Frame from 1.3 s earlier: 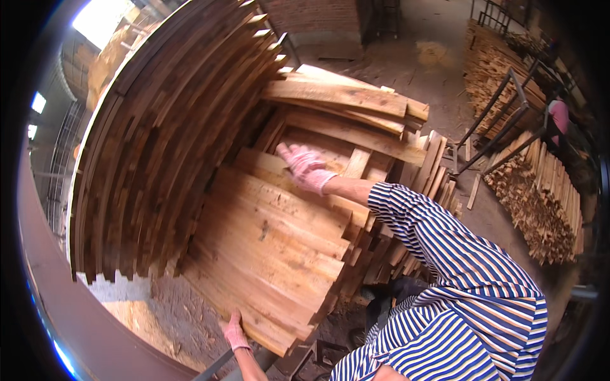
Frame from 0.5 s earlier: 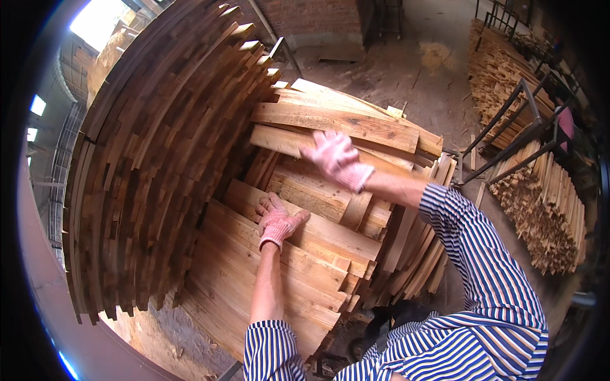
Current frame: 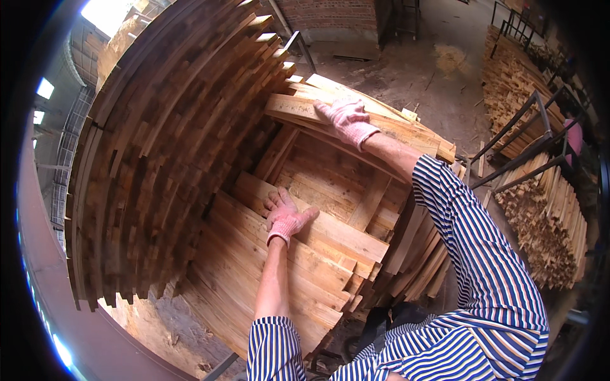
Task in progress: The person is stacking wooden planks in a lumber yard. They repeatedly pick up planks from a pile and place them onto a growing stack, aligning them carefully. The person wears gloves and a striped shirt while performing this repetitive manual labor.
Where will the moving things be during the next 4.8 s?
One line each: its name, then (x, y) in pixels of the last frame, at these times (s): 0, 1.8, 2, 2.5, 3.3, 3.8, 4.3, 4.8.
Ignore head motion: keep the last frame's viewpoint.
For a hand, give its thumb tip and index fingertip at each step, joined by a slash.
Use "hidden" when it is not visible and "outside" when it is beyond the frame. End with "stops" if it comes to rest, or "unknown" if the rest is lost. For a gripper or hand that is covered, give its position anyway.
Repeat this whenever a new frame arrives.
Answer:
knotty orange wooden plank: (313, 221) (295, 242) (291, 244) (294, 239) (296, 237) (300, 234) (301, 264) (301, 254)
wide pale wooden plank: (348, 124) (320, 210) stops
bark-edged wooden plank: hidden (375, 116) (348, 133) (331, 190) stops
smooth pinkish wooden plank: hidden hidden hidden hidden (340, 151) (358, 145) (313, 250) (313, 241)
left hand: (315, 211)/(278, 188) (265, 218)/(281, 213) (261, 221)/(277, 215) (268, 215)/(283, 208) (268, 214)/(286, 210) (274, 210)/(289, 204) (265, 242)/(284, 214) (275, 235)/(270, 220)
right hand: (322, 107)/(327, 100) (349, 119)/(347, 104) (340, 122)/(344, 109) (332, 134)/(334, 110) (329, 149)/(327, 128) (343, 146)/(342, 115) (308, 182)/(309, 156) (369, 143)/(356, 130)

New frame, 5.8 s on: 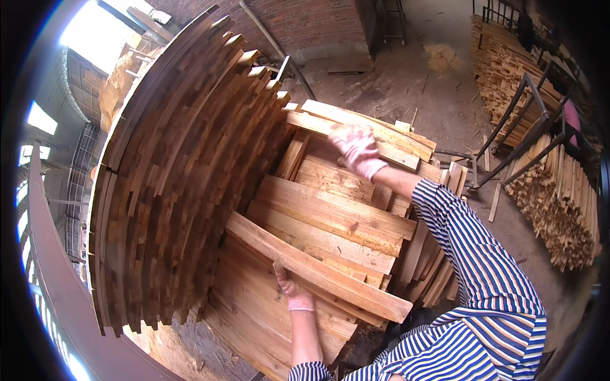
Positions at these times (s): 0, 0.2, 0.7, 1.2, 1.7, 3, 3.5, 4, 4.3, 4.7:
knotty orange wooden plank: (307, 282) (308, 282) (306, 282) (309, 275) (306, 277) (310, 282) (325, 235) (325, 229) (335, 220) (329, 223)
smooth pinkish wooden plank: (316, 270) (317, 270) (315, 267) (319, 265) (316, 267) (322, 262) (342, 191) (347, 163) stops
rough speckled wooden plank: hidden hidden hidden hidden hidden (314, 275) (330, 220) (330, 214) (341, 189) (350, 153)
pale wooden plank: (353, 139) (355, 135) (354, 157) (343, 188) (343, 188) (343, 188) hidden hidden hidden hidden
tan wooden plank: hidden hidden (369, 145) (373, 144) (360, 136) (347, 180) hidden hidden hidden hidden
yellowish wooden plank: (370, 126) (370, 126) (370, 126) (370, 126) (370, 126) (353, 164) hidden hidden hidden hidden
left hand: (276, 268)/(284, 253) (277, 269)/(288, 253) (277, 268)/(286, 255) (282, 263)/(293, 247) (279, 270)/(291, 254) (280, 258)/(286, 248) (297, 204)/(308, 194) (299, 206)/(294, 200) (300, 199)/(319, 191) (300, 202)/(320, 197)
right hand: (343, 152)/(335, 136) (351, 146)/(345, 130) (359, 159)/(350, 148) (362, 142)/(356, 131) (354, 142)/(346, 128) (325, 166)/(337, 158) (331, 201)/(326, 172) (316, 181)/(329, 171) (333, 200)/(326, 178) (345, 154)/(336, 151)

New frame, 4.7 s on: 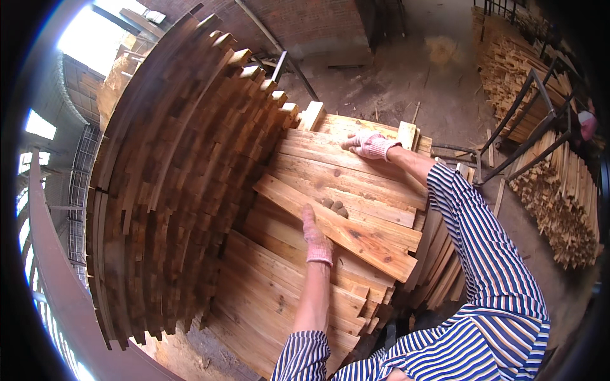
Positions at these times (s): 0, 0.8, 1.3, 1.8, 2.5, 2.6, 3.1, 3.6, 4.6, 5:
knotty orange wooden plank: (335, 227) (471, 215) (557, 266) hidden hidden hidden hidden hidden hidden hidden
flat pale wooden plank: hidden hidden hidden hidden hidden hidden (436, 218) (432, 217) (413, 206) (372, 131)
pair of wooden planks: hidden hidden hidden hidden hidden hidden hidden hidden (400, 226) (382, 207)
left hand: (304, 204)/(326, 198) (458, 197)/(448, 172) (409, 217)/(381, 184) (406, 216)/(379, 183) (410, 212)/(380, 184) (416, 211)/(383, 183) (432, 280)/(410, 263) (426, 272)/(399, 263) (377, 199)/(391, 190) (345, 185)/(366, 181)
right hand: (352, 151)/(342, 147) (446, 275)/(473, 247) (561, 261)/(559, 262) (555, 220)/(562, 214) (476, 290)/(480, 279) (463, 299)/(468, 289) (444, 271)/(445, 266) (416, 249)/(431, 244) (419, 240)/(427, 196) (364, 145)/(356, 125)

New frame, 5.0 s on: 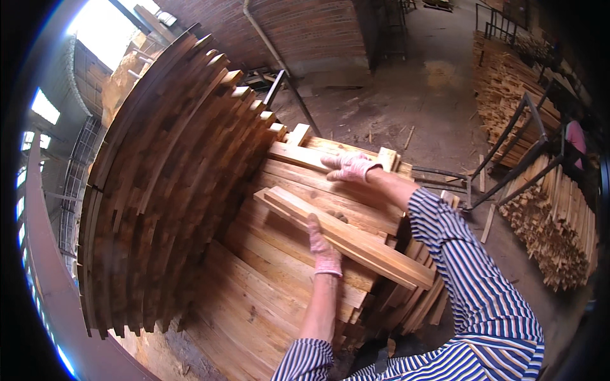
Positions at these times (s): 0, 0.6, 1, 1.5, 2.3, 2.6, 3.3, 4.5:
flat pale wooden plank: (338, 165) (325, 176) (331, 179) stops
pair of wooden planks: (343, 238) (343, 239) (340, 233) (345, 152) (340, 169) stops
narrow pale wooden plank: hidden hidden hidden hidden (405, 252) (411, 250) (407, 249) (420, 261)
left hand: (307, 216)/(330, 212) (326, 219)/(300, 215) (299, 229)/(323, 211) (334, 208)/(309, 194) (315, 212)/(298, 199) (312, 212)/(296, 197) (308, 213)/(292, 199) (316, 215)/(298, 200)
right hand: (329, 178)/(323, 159) (319, 177)/(316, 165) (340, 257)/(333, 217) (335, 157)/(331, 146) (403, 264)/(423, 257) (395, 267)/(407, 257) (379, 258)/(391, 252) (416, 260)/(436, 242)

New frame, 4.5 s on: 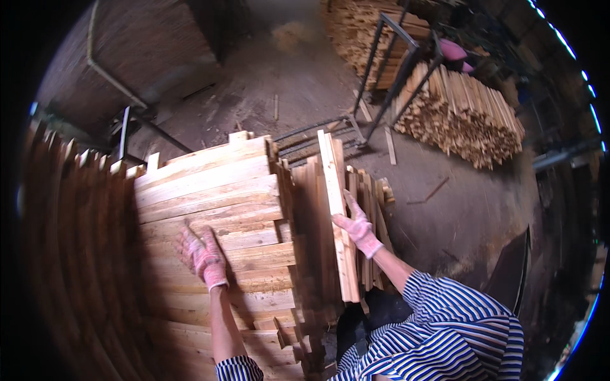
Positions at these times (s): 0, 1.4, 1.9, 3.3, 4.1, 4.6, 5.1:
narrow pale wooden plank: (338, 217) (199, 148) hidden (202, 141) hidden hidden hidden
narrow orange wooden batten: hidden hidden (335, 209) (363, 200) (180, 235) (151, 246) (143, 240)
narrow pale wooden batten: hidden hidden hidden (352, 218) (233, 343) (237, 339) (214, 318)
left hand: (208, 229)/(184, 223) (214, 221)/(184, 221) (210, 243)/(183, 239) (393, 270)/(366, 260) (200, 359)/(197, 337) (218, 353)/(209, 337) (206, 324)/(200, 308)
right hand: (332, 220)/(345, 191) (206, 165)/(193, 128) (310, 253)/(329, 224) (379, 223)/(374, 212) (184, 254)/(162, 243) (147, 237)/(142, 242) (225, 359)/(186, 321)

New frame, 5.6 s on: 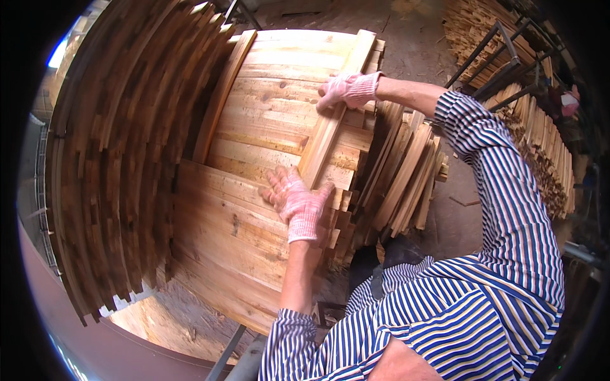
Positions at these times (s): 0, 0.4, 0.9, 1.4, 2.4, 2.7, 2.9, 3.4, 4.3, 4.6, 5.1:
bunch of rough wooden planks: hidden hidden hidden hidden (392, 188) (404, 198) (416, 182) (316, 181) (288, 211) (280, 231) (278, 233)
thick smooth wooden plank: hidden hidden (414, 168) (404, 175) (416, 194) (422, 203) (437, 186) (350, 150) (311, 69) (282, 87) (287, 94)
left hand: (331, 182)/(288, 163) (323, 182)/(281, 171) (393, 227)/(383, 206) (368, 211)/(351, 217) (390, 223)/(390, 223) (406, 245)/(398, 231) (413, 244)/(402, 219) (321, 191)/(327, 177) (263, 234)/(254, 220) (263, 251)/(251, 234) (247, 244)/(246, 230)
right hand: (347, 106)/(321, 106) (329, 103)/(314, 110) (391, 118)/(413, 108) (391, 184)/(406, 188) (412, 199)/(406, 196) (420, 211)/(412, 210) (422, 211)/(416, 207) (377, 180)/(355, 160) (294, 86)/(289, 66) (281, 99)/(264, 80) (267, 115)/(254, 100)

